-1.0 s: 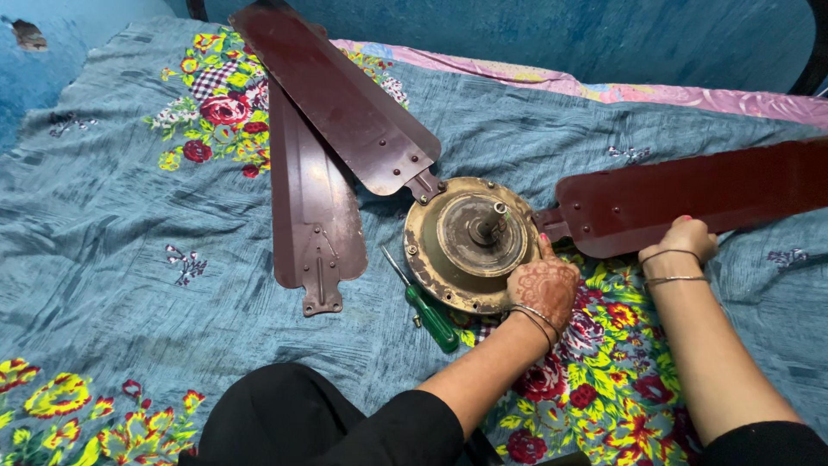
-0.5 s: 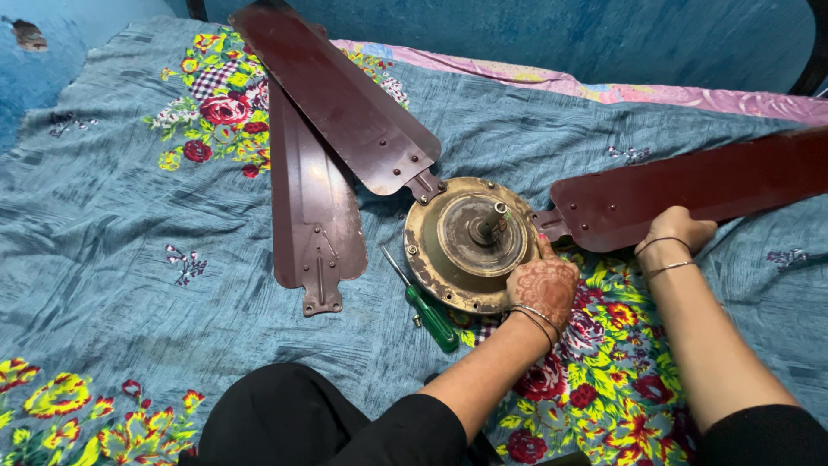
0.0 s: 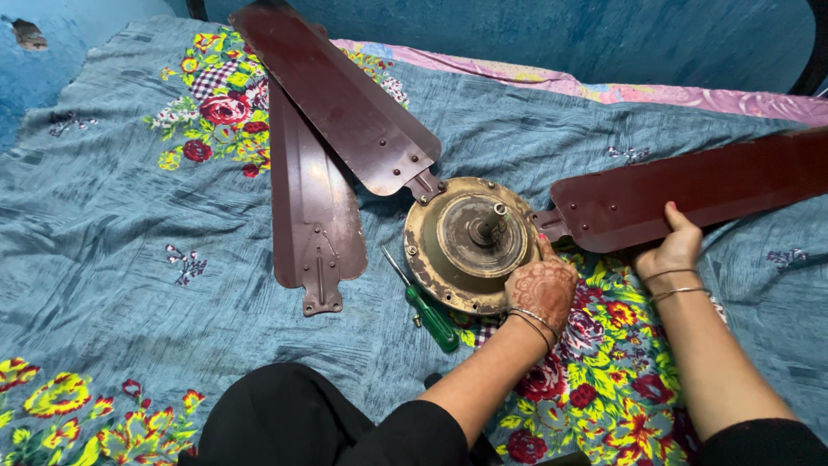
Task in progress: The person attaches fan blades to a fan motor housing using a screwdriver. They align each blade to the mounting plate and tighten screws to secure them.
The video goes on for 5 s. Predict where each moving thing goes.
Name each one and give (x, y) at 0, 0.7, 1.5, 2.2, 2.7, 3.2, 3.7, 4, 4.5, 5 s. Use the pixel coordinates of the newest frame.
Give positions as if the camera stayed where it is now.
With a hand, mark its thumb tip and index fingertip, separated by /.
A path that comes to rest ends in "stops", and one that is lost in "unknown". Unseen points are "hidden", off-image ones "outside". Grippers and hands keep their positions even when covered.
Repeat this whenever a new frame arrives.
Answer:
dark maroon fan blade: (690, 189) (689, 190) (689, 187) (684, 191) (683, 190) (683, 192) (681, 194) (679, 194) (672, 194) (663, 198)
left hand: (554, 275)/(549, 261) (548, 275)/(540, 239) (545, 285)/(541, 240) (547, 281)/(535, 238) (547, 282)/(536, 240) (548, 284)/(533, 237) (547, 288)/(532, 240) (547, 289)/(532, 240) (546, 290)/(532, 240) (557, 297)/(547, 252)
right hand: (672, 202)/(665, 188) (672, 205)/(661, 198) (670, 202)/(668, 200) (664, 207)/(658, 215) (664, 209)/(655, 219) (664, 211)/(652, 218) (663, 211)/(656, 216) (663, 212)/(656, 213) (662, 211)/(653, 220) (663, 213)/(657, 214)

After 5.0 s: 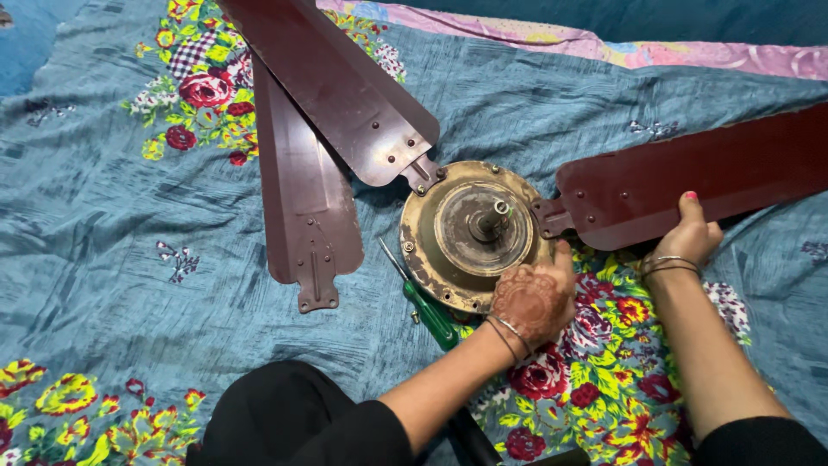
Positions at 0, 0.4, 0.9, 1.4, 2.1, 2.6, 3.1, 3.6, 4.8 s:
small metal screw: hidden hidden hidden hidden hidden hidden (544, 229) (553, 222) (531, 203)
left hand: (567, 289)/(558, 240) (579, 284)/(603, 277) (557, 247)/(574, 246) (553, 246)/(570, 234) (550, 246)/(563, 230) (549, 242)/(561, 219) (550, 240)/(555, 202) (553, 246)/(517, 202) (538, 290)/(537, 250)
right hand: (691, 192)/(684, 192) (737, 196)/(707, 183) (575, 254)/(569, 203) (587, 250)/(564, 212) (574, 251)/(560, 213) (578, 249)/(562, 224) (556, 231)/(554, 205) (564, 225)/(565, 215) (545, 205)/(532, 191)

